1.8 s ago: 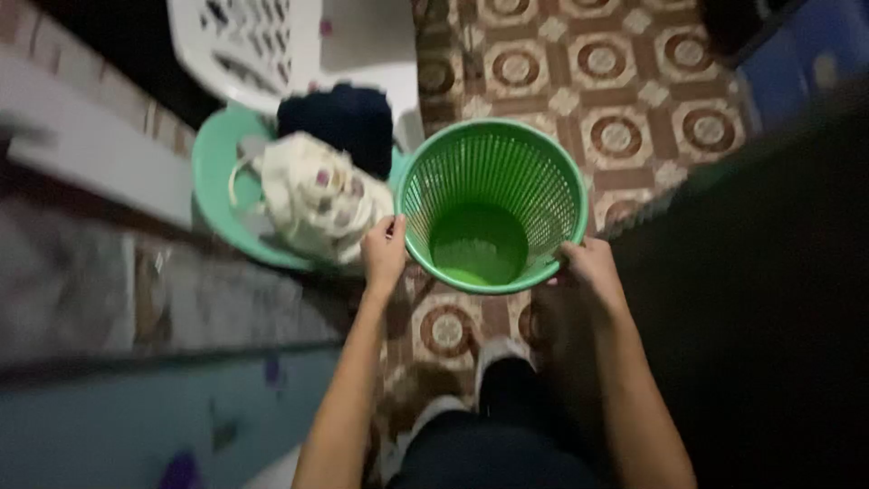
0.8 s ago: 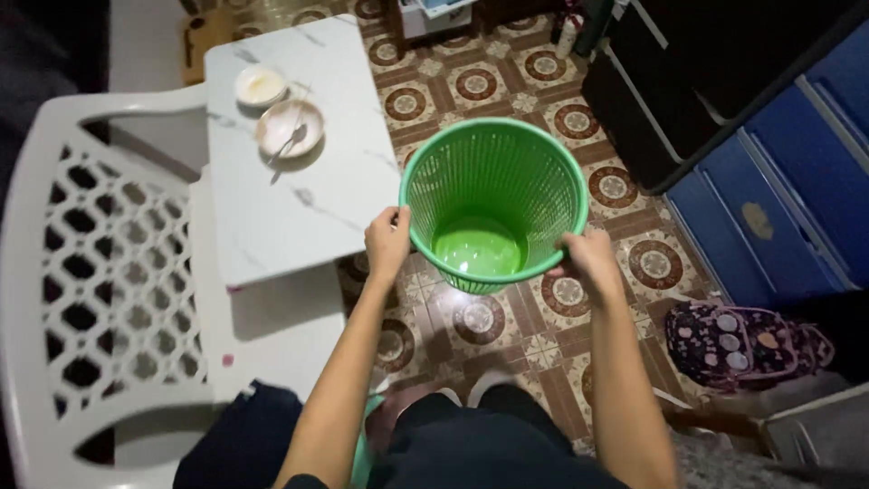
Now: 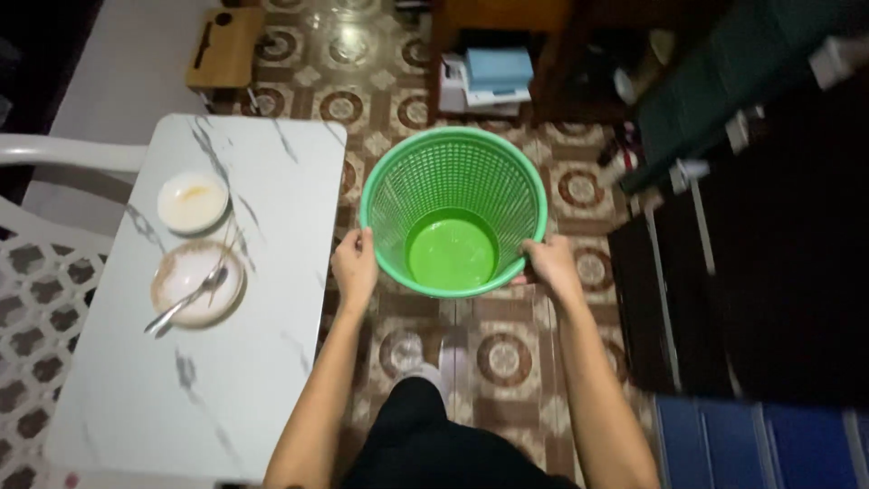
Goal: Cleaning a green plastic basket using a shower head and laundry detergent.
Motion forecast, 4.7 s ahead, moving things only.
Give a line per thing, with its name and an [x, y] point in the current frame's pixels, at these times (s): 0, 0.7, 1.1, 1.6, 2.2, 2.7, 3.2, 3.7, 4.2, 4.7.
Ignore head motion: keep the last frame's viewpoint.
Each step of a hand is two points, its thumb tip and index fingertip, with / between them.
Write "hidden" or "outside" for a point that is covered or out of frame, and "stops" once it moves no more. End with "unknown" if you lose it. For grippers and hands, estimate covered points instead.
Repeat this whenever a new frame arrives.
green plastic basket: [454, 213] outside outside outside outside outside outside outside outside outside
left hand: [369, 226]/[367, 231] [314, 59]/[315, 76] [251, 6]/[257, 29] outside outside outside outside outside outside outside
right hand: [526, 242]/[521, 248] [438, 24]/[438, 34] outside outside outside outside outside outside outside outside

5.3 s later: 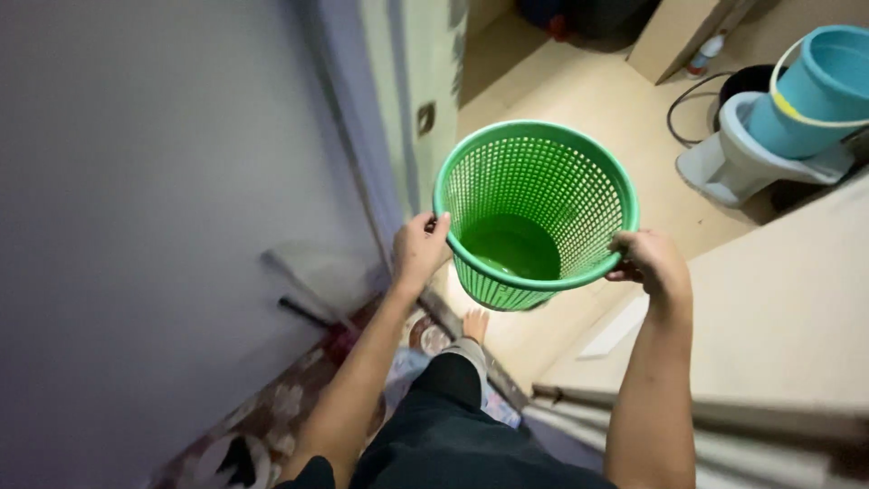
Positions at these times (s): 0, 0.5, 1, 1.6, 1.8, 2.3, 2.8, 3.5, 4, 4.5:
green plastic basket: [532, 213] [582, 74] [547, 47] [509, 114] [498, 140] [478, 166] [480, 166] [480, 166] [480, 166] hidden
left hand: [449, 213]/[441, 218] [510, 79]/[504, 85] [508, 61]/[501, 65] [496, 124]/[485, 127] [494, 153]/[481, 158] [503, 178]/[499, 183] [495, 162]/[492, 163] [563, 57]/[562, 61] [692, 42]/[689, 49] [725, 52]/[722, 57]
right hand: [617, 239]/[614, 247] [652, 101]/[651, 106] [604, 49]/[600, 52] [551, 101]/[546, 103] [536, 127]/[531, 129] [512, 155]/[509, 157] [528, 141]/[535, 141] [625, 69]/[621, 73] [731, 69]/[727, 75] [753, 72]/[741, 79]

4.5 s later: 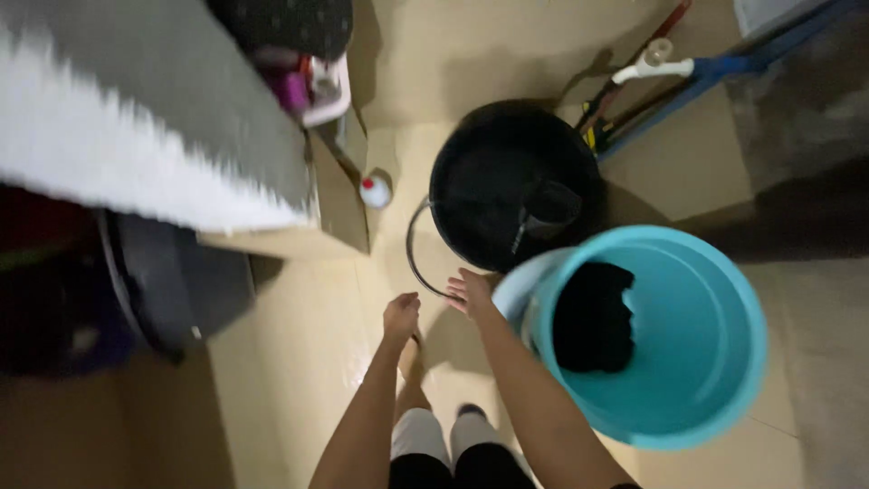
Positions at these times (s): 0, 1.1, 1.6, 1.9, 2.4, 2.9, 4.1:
black shower head with hose: hidden [459, 208] [455, 178] [450, 162] [437, 184] [395, 246] [296, 428]
white plastic faucet with knob: [657, 60] [657, 60] [657, 60] [657, 60] [638, 68] [637, 73] hidden
left hand: [415, 301]/[417, 294] [440, 188]/[437, 181] [442, 203]/[432, 203] [451, 198]/[446, 214] [440, 222]/[430, 240] [415, 279]/[409, 297] [359, 412]/[354, 416]
right hand: [463, 271]/[457, 271] [468, 202]/[460, 197] [436, 223]/[428, 223] [461, 216]/[459, 212] [643, 20]/[643, 63] [627, 50]/[638, 69] [334, 455]/[327, 418]

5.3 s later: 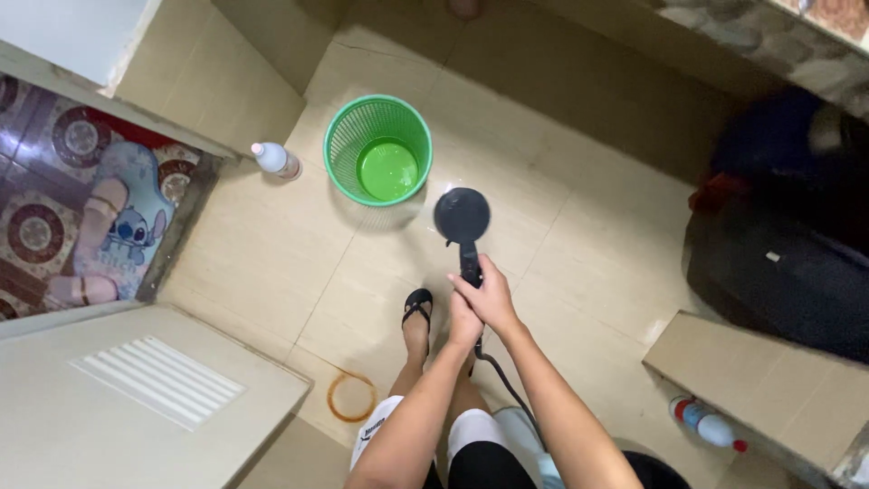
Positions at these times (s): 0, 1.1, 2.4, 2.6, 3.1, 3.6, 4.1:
green plastic basket: [379, 152] [379, 152] [377, 149] [348, 156] [366, 139] [414, 123] [419, 133]
black shower head with hose: [464, 234] [474, 231] [457, 148] [458, 146] [473, 146] [468, 169] [467, 170]
left hand: [482, 285]/[484, 279] [491, 286]/[486, 285] [335, 167]/[331, 163] [310, 151]/[308, 153] [327, 139]/[321, 141] [386, 114]/[384, 110] [389, 121]/[391, 116]
right hand: [451, 278]/[467, 269] [498, 249]/[482, 250] [442, 173]/[447, 173] [450, 172]/[455, 172] [460, 168]/[463, 172] [459, 191]/[467, 192] [463, 192]/[461, 191]

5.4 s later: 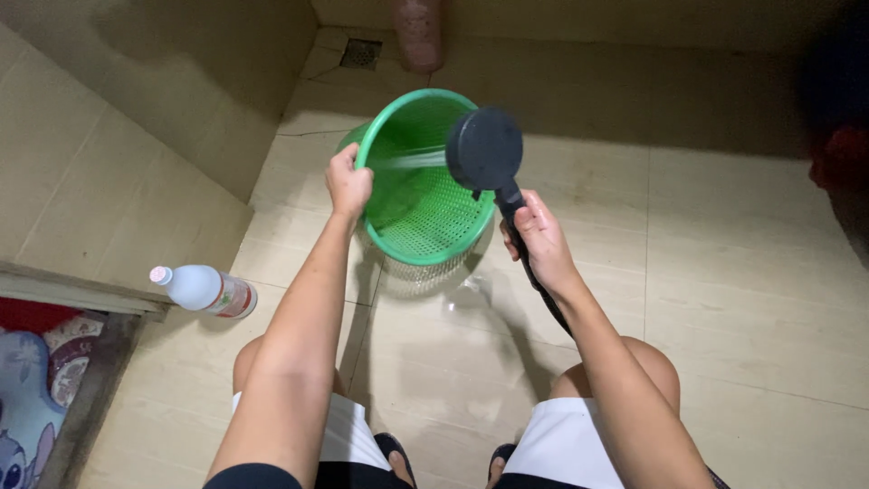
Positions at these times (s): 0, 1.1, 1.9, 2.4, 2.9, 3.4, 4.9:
green plastic basket: [414, 179] [362, 127] [456, 176] [475, 200] [473, 196] [480, 199] [449, 145]
black shower head with hose: [492, 167] [514, 178] [497, 176] [538, 167] [505, 186] [509, 175] [547, 170]
left hand: [362, 173]/[362, 163] [377, 162]/[384, 161] [388, 167]/[390, 161] [399, 183]/[406, 176] [413, 169]/[404, 173] [417, 171]/[415, 168] [424, 158]/[421, 153]
right hand: [526, 207]/[504, 202] [535, 210]/[523, 216] [494, 227]/[510, 214] [531, 215]/[541, 212] [508, 233]/[516, 221] [513, 227]/[523, 212] [547, 223]/[549, 217]

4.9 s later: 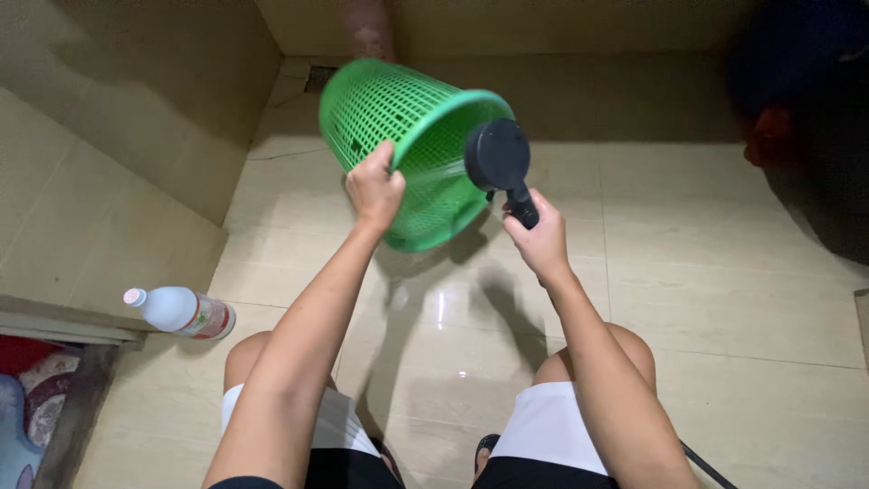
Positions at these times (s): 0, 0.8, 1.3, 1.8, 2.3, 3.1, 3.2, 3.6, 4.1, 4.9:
green plastic basket: [411, 153] [386, 142] [463, 173] [528, 189] [560, 194] [578, 149] [576, 148] [571, 165] [625, 147] [453, 237]
black shower head with hose: [502, 168] [532, 157] [673, 281] [704, 378] [680, 379] hidden hidden hidden hidden [595, 284]
orange laundry detergent sachet: [766, 141] [766, 141] [766, 141] [766, 141] [766, 141] [766, 141] [766, 141] [735, 125] [830, 107] [477, 176]
left hand: [388, 167]/[385, 162] [381, 170]/[383, 168] [400, 177]/[400, 168] [455, 189]/[455, 184] [489, 194]/[487, 187] [513, 134]/[516, 125] [516, 130]/[519, 116] [510, 141]/[512, 129] [543, 130]/[552, 116] [386, 219]/[392, 217]
right hand: [508, 217]/[509, 212] [545, 192]/[538, 190] [628, 308]/[660, 307] [645, 377]/[697, 380] [618, 378]/[632, 372] [696, 150]/[705, 144] [692, 148]/[707, 145] [692, 131]/[705, 133] [846, 109]/[854, 105] [497, 186]/[497, 172]

